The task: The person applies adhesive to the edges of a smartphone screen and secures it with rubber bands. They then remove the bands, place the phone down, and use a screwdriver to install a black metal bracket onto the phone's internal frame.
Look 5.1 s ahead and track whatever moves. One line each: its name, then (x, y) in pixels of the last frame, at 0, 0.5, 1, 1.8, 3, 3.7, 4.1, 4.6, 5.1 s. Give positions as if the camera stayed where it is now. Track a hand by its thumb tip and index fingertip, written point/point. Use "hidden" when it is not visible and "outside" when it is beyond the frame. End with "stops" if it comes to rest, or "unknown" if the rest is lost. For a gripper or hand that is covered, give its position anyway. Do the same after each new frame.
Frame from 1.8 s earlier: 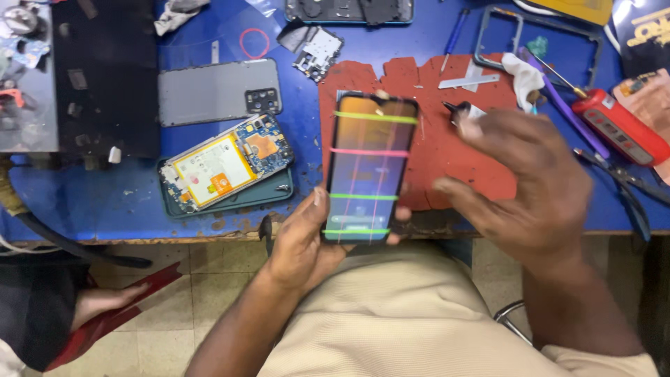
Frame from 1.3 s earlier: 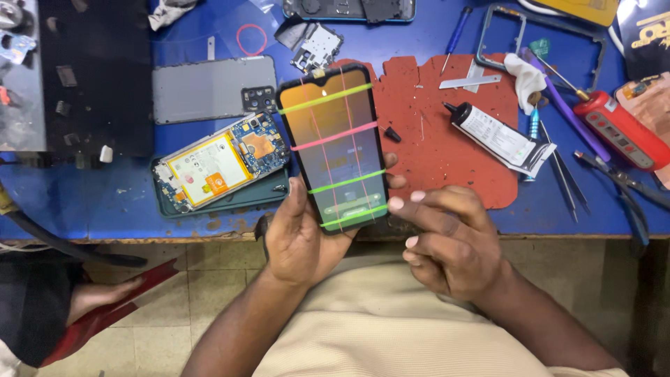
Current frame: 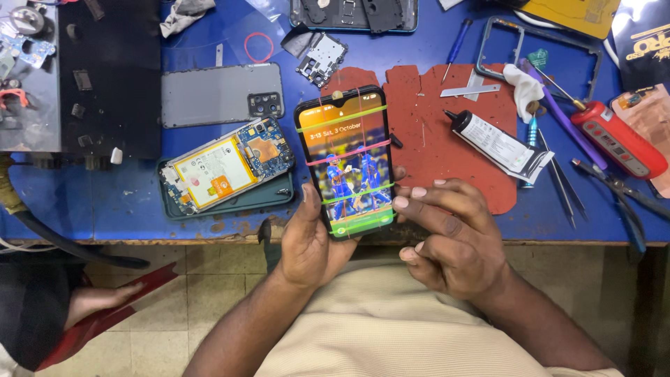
smartphone wrapped in rubber bands: (347, 162) (355, 165) (364, 171) (403, 137) outside outside stops
white and black adhesive tube: (499, 146) (499, 146) (499, 146) (499, 146) (499, 146) (450, 170) (448, 172) (446, 174) (453, 188)
small black nozzle cap: (397, 140) (397, 140) hidden hidden hidden (401, 155) (404, 159) (407, 161) (414, 173)
left hand: (303, 183)/(365, 154) (307, 188)/(364, 159) (315, 188)/(381, 158) (388, 191)/(382, 125) (382, 159)/(399, 125) (392, 159)/(390, 146) (393, 161)/(390, 152) (393, 161)/(390, 152) (416, 184)/(413, 159)
right hand: (397, 250)/(429, 243) (381, 258)/(401, 250) (430, 215)/(461, 205) (398, 220)/(444, 156) outside (438, 186)/(444, 146) (434, 188)/(435, 145) (432, 192)/(433, 147) (431, 199)/(436, 158)

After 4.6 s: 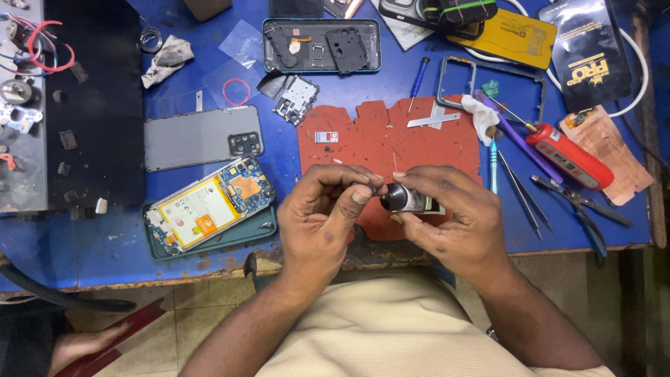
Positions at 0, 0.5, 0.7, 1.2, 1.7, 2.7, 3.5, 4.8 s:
white and black adhesive tube: (414, 199) (420, 212) (465, 169) (575, 96) (565, 103) stops
small black nozzle cap: (375, 191) (381, 202) (450, 141) (551, 51) (533, 53) stops
opened phone with exposed battery and circuit board: (208, 206) (208, 206) (208, 206) (215, 201) (346, 196) (389, 205) (373, 206) (373, 206)
left hand: (363, 190)/(361, 182) (387, 210)/(381, 188) (350, 220)/(333, 174) (235, 228)/(201, 158) (367, 215)/(317, 155) (329, 241)/(315, 199) (229, 239)/(224, 232) (209, 249)/(227, 231)
right hand: (404, 215)/(400, 175) (403, 222)/(403, 184) (455, 179)/(465, 149) (568, 73)/(579, 67) (385, 245)/(388, 179) (403, 246)/(401, 170) (458, 201)/(451, 206) (459, 180)/(460, 179)

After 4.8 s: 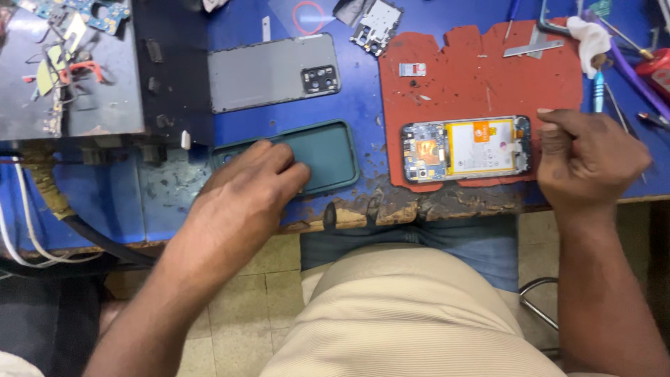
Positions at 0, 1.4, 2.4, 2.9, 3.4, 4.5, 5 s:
small black bracket: hidden hidden hidden outside (496, 123) (518, 106) (520, 104)
left hand: (279, 202)/(297, 181) (164, 265)/(160, 256) (290, 252)/(296, 242) (362, 152)/(357, 126) (483, 106)/(486, 110) (497, 101)/(494, 103) (495, 99)/(500, 105)
right hand: (548, 121)/(548, 121) (561, 104)/(562, 99) outside outside (501, 131)/(518, 104) (524, 114)/(552, 93) (524, 115)/(560, 95)

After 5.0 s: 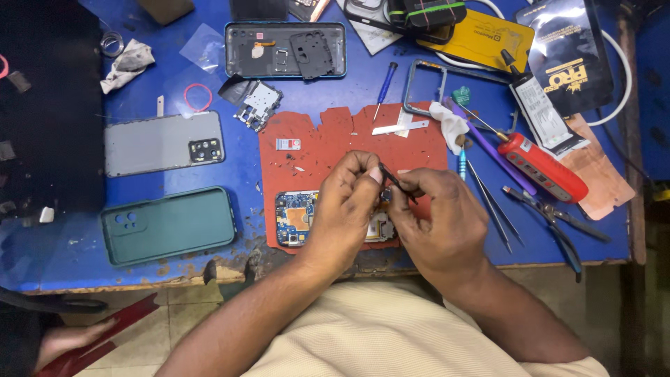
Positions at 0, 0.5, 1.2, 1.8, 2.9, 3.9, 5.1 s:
small black bracket: (393, 178) (401, 175) (433, 172) (442, 194) (414, 209) stops
left hand: (377, 170)/(383, 176) (380, 173)/(386, 180) (357, 157)/(363, 151) (328, 161)/(350, 129) (361, 238)/(374, 216) (366, 235)/(376, 221) (370, 236)/(374, 221)
right hand: (394, 189)/(408, 179) (402, 187)/(415, 184) (436, 177)/(435, 157) (462, 198)/(486, 191) (417, 213)/(431, 188) stops

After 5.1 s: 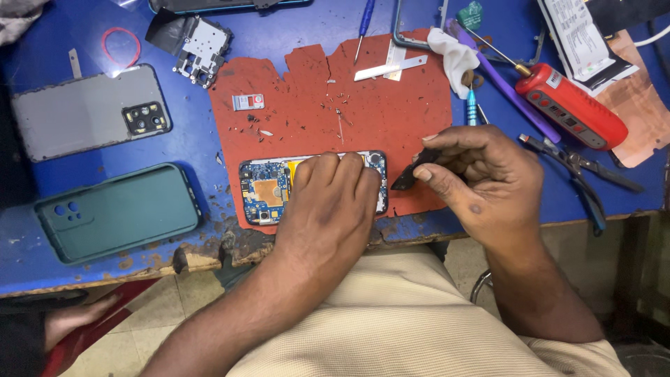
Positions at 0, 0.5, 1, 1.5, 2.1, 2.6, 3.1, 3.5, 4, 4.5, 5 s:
small black bracket: (415, 170) (380, 185) (381, 189) (381, 189) (378, 186) (376, 184) (374, 186) (380, 183) (377, 179) (374, 185) (372, 183)
teal precision screwdriver: (471, 109) (471, 109) (471, 109) (471, 109) (471, 109) (471, 109) (471, 109) (471, 109) (473, 121) (531, 147) (431, 108)
left hand: (363, 205)/(368, 186) (346, 207)/(358, 190) (358, 221)/(361, 190) (359, 222)/(361, 193) (372, 220)/(358, 194) (372, 222)/(360, 194) (371, 221)/(360, 191) (357, 220)/(373, 186) (356, 220)/(370, 198) (349, 224)/(363, 204) (350, 226)/(366, 204)
right hand: (420, 170)/(435, 143) (389, 187)/(387, 163) (392, 184)/(382, 159) (391, 183)/(381, 160) (381, 194)/(372, 156) (380, 200)/(379, 161) (388, 207)/(381, 167) (389, 204)/(388, 158) (470, 155)/(484, 120) (544, 150)/(571, 137) (428, 117)/(468, 78)

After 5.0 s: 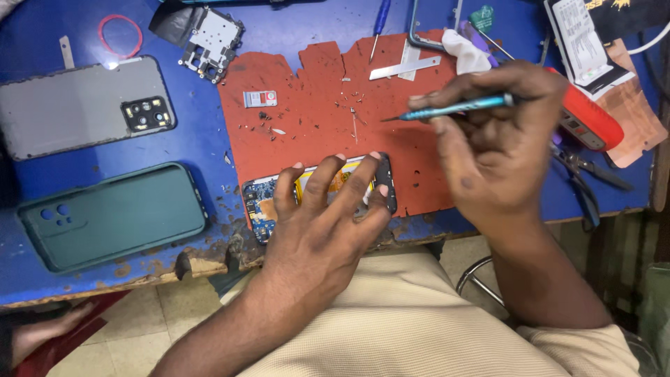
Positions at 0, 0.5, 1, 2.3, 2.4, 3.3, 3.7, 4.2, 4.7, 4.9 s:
small black bracket: (385, 183) (385, 184) (385, 184) (385, 184) (385, 184) hidden hidden (378, 195) (367, 191) (369, 179)
teal precision screwdriver: (450, 109) (457, 118) (453, 154) (435, 149) (438, 150) (466, 156) (460, 160) (468, 161) (465, 161) (461, 173)
left hand: (360, 226)/(376, 204) (359, 227)/(377, 206) (358, 231)/(375, 213) (359, 232)/(375, 215) (358, 233)/(376, 213) (380, 229)/(382, 197) (362, 228)/(377, 208) (370, 211)/(379, 173) (356, 202)/(374, 166) (364, 211)/(387, 183)
right hand: (443, 118)/(488, 80) (448, 130)/(500, 93) (444, 166)/(487, 136) (430, 160)/(466, 124) (433, 158)/(471, 121) (456, 165)/(504, 134) (449, 169)/(495, 142) (457, 168)/(508, 140) (458, 170)/(507, 140) (458, 181)/(508, 150)

